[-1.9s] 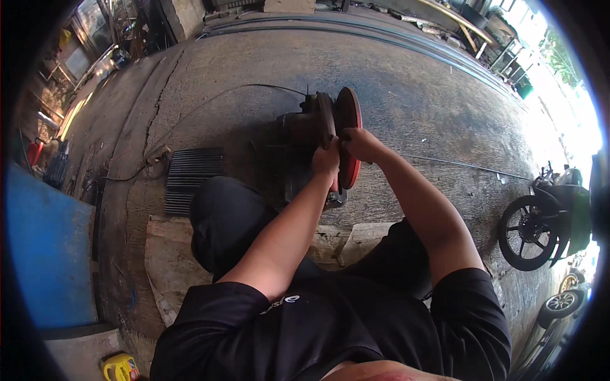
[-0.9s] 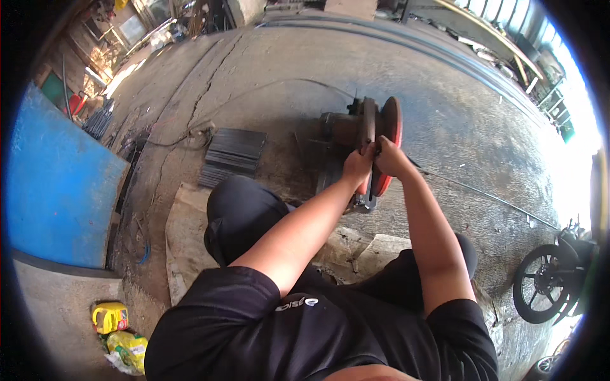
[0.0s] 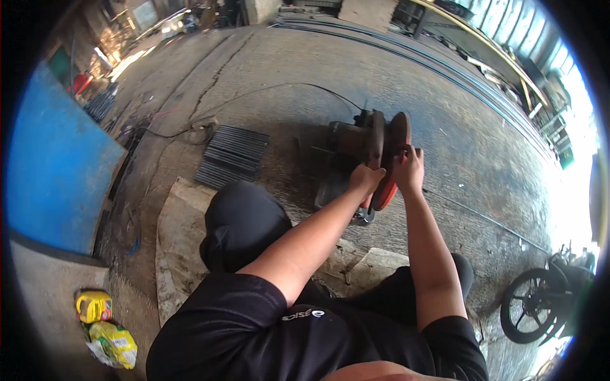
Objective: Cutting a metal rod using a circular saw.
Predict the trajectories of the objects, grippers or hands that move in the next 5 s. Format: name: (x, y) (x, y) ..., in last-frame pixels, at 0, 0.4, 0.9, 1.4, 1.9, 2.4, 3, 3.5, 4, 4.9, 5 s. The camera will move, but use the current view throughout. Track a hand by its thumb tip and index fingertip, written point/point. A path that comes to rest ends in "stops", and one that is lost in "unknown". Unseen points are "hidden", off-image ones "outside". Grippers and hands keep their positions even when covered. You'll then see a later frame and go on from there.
left hand: (383, 171)/(370, 170) (382, 170)/(371, 173) (382, 169)/(370, 171) (382, 170)/(370, 171) (382, 169)/(371, 171) (391, 147)/(380, 154) (383, 155)/(363, 135) (375, 178)/(361, 159) stops
right hand: (399, 157)/(404, 147) (393, 163)/(410, 142) (394, 161)/(411, 142) (395, 158)/(412, 143) (395, 159)/(412, 142) (400, 140)/(417, 120) (396, 137)/(414, 133) (392, 160)/(406, 153) stops

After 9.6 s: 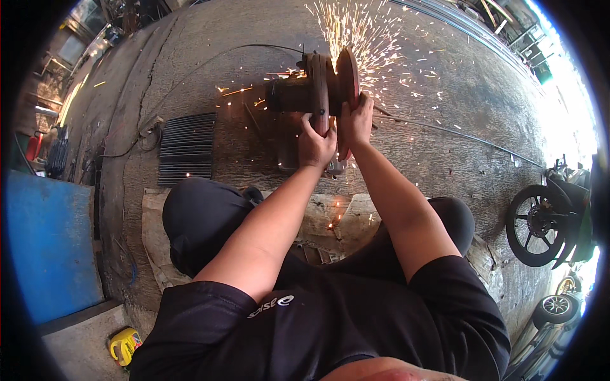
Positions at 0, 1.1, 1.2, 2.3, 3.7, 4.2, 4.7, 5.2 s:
right hand: (347, 103)/(361, 93) (346, 104)/(360, 94) (346, 104)/(360, 94) (346, 106)/(359, 97) (346, 107)/(358, 99) (346, 109)/(358, 102) stops

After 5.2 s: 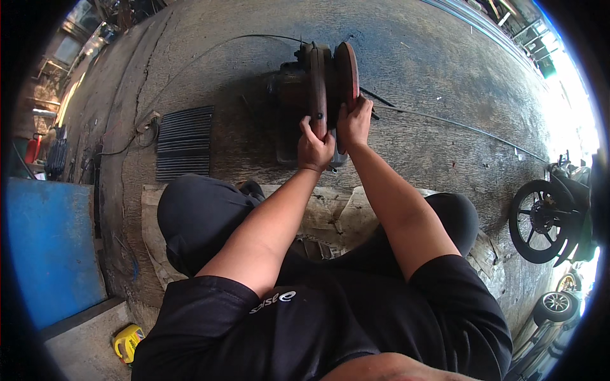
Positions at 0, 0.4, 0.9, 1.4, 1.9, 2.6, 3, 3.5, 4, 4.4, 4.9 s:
left hand: (329, 131)/(309, 115) (328, 131)/(309, 115) (328, 131)/(309, 115) (329, 130)/(310, 115) (328, 131)/(312, 112) (327, 131)/(319, 112) (328, 131)/(318, 112) (327, 131)/(313, 118) (328, 132)/(318, 110) (328, 131)/(323, 111) (327, 131)/(315, 115)

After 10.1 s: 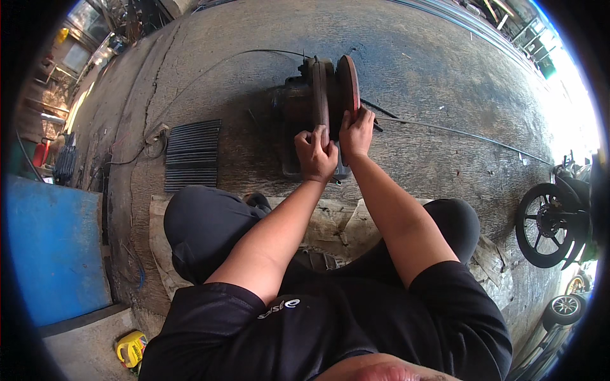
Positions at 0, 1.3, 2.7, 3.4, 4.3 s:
red chop saw: (319, 101) (319, 101) (319, 101) (322, 66) (325, 71)
left hand: (330, 144)/(321, 126) (330, 143)/(316, 129) (335, 159)/(320, 156) (298, 56)/(302, 55) (326, 174)/(321, 177)

